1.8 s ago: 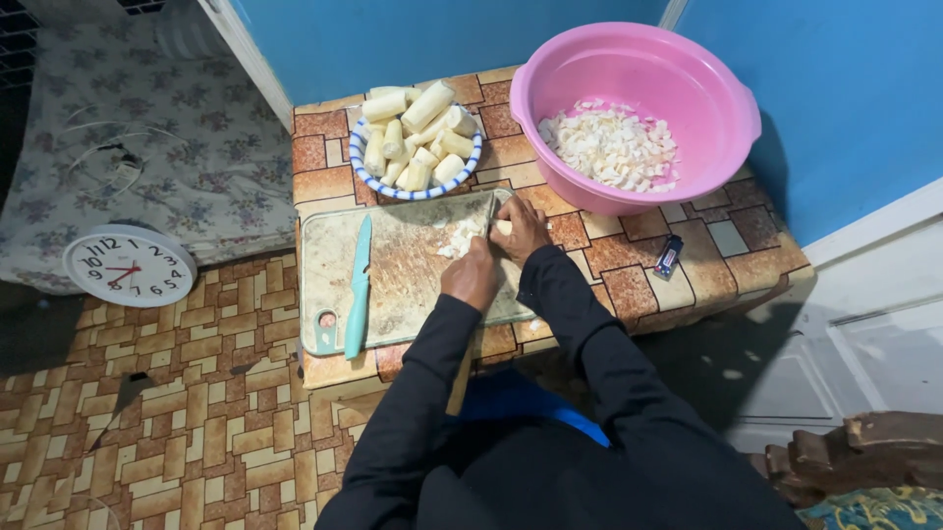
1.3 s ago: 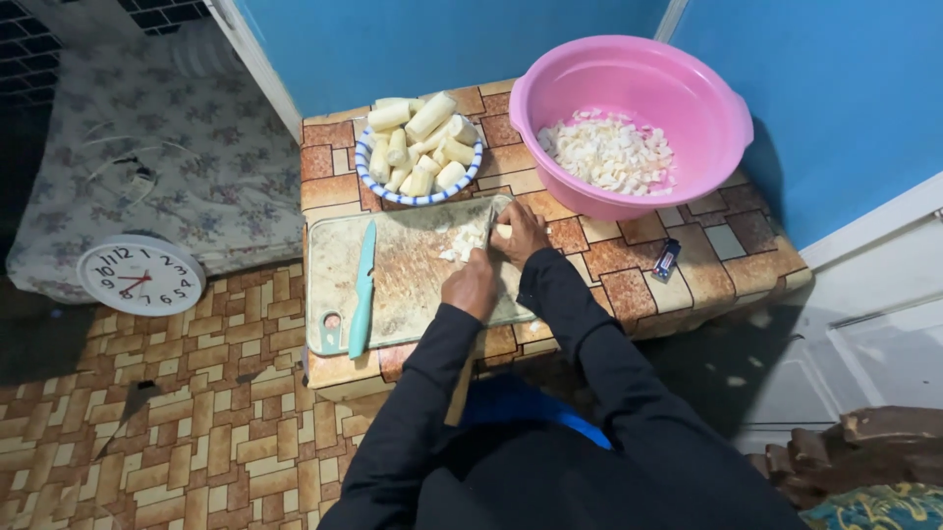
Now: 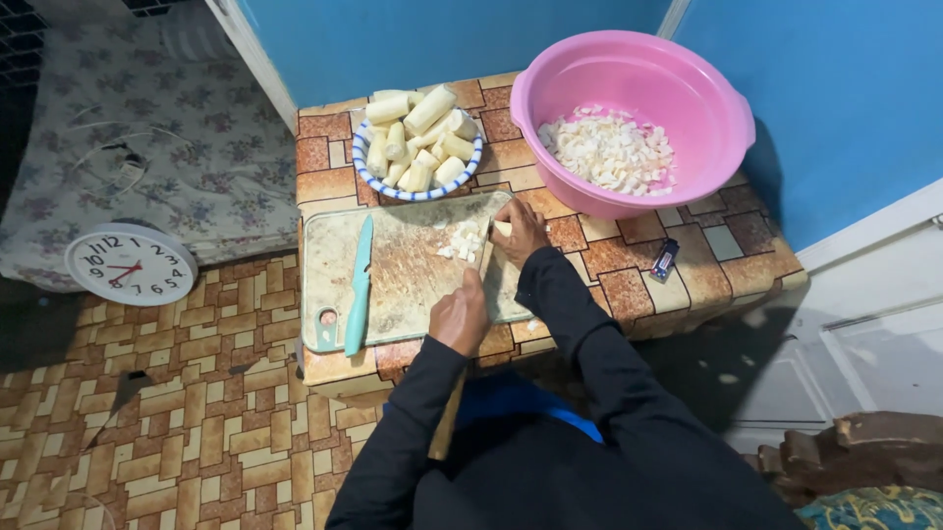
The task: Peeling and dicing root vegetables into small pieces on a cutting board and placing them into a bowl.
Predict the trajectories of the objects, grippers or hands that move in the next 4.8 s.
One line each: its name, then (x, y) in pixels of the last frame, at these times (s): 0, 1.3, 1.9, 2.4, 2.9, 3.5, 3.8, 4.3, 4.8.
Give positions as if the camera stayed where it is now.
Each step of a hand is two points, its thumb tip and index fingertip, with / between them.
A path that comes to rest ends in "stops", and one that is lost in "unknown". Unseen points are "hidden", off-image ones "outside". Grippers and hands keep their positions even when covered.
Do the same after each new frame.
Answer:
large knife with wooden handle: (464, 336) (467, 323) (471, 307) (468, 314) (456, 336) (463, 320) (464, 322) (436, 314) (446, 307)
left hand: (475, 301)/(475, 293) (478, 287)/(474, 277) (483, 268)/(477, 263) (480, 273)/(474, 269) (467, 300)/(464, 292) (477, 284)/(473, 275) (478, 282)/(473, 273) (457, 279)/(453, 272) (463, 273)/(467, 250)

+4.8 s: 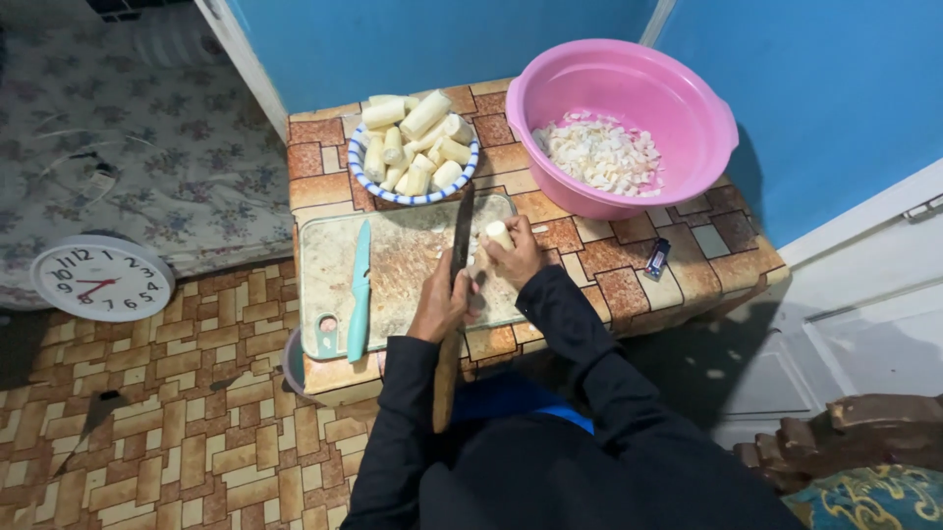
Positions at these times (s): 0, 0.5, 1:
peeled cassava piece: (500, 236) (484, 249) (495, 240)
right hand: (484, 240)/(501, 225) (482, 256)/(481, 236) (488, 244)/(496, 224)

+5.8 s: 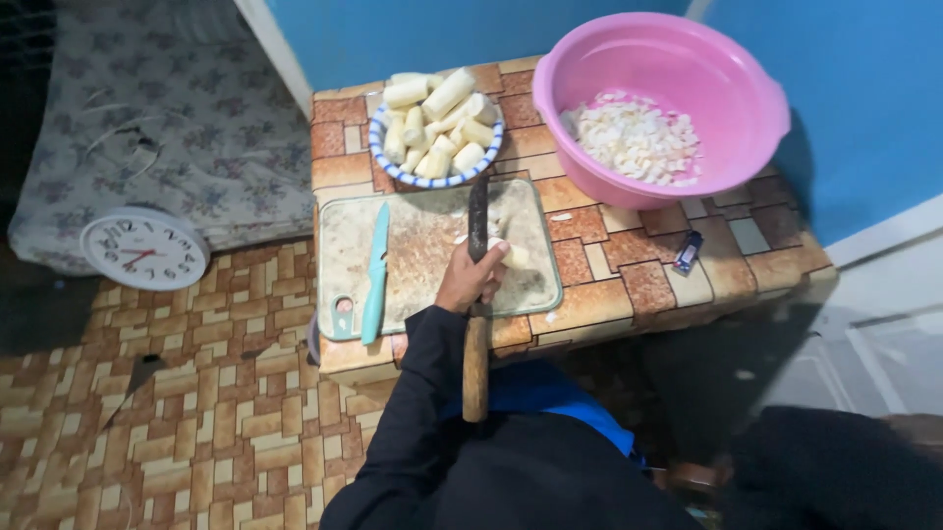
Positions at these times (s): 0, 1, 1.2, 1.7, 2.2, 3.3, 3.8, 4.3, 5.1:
peeled cassava piece: (516, 256) (514, 218) (512, 218) (514, 216) (515, 210) (511, 221) (514, 214) stops
left hand: (506, 244)/(498, 253) (475, 214)/(502, 231) (479, 213)/(495, 237) (510, 218)/(484, 208) (505, 210)/(489, 208) (491, 203)/(494, 229) (495, 203)/(502, 236) (488, 199)/(498, 241) (490, 207)/(501, 233)

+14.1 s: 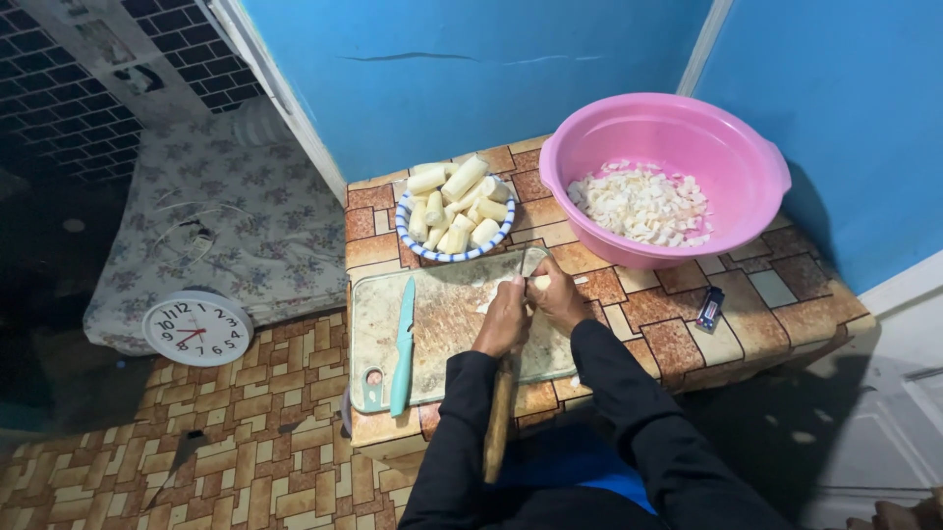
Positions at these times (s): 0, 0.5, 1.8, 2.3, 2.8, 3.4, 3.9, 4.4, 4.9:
left hand: (517, 271)/(522, 295) (513, 276)/(527, 297) (513, 272)/(521, 309) (513, 276)/(528, 305) stops

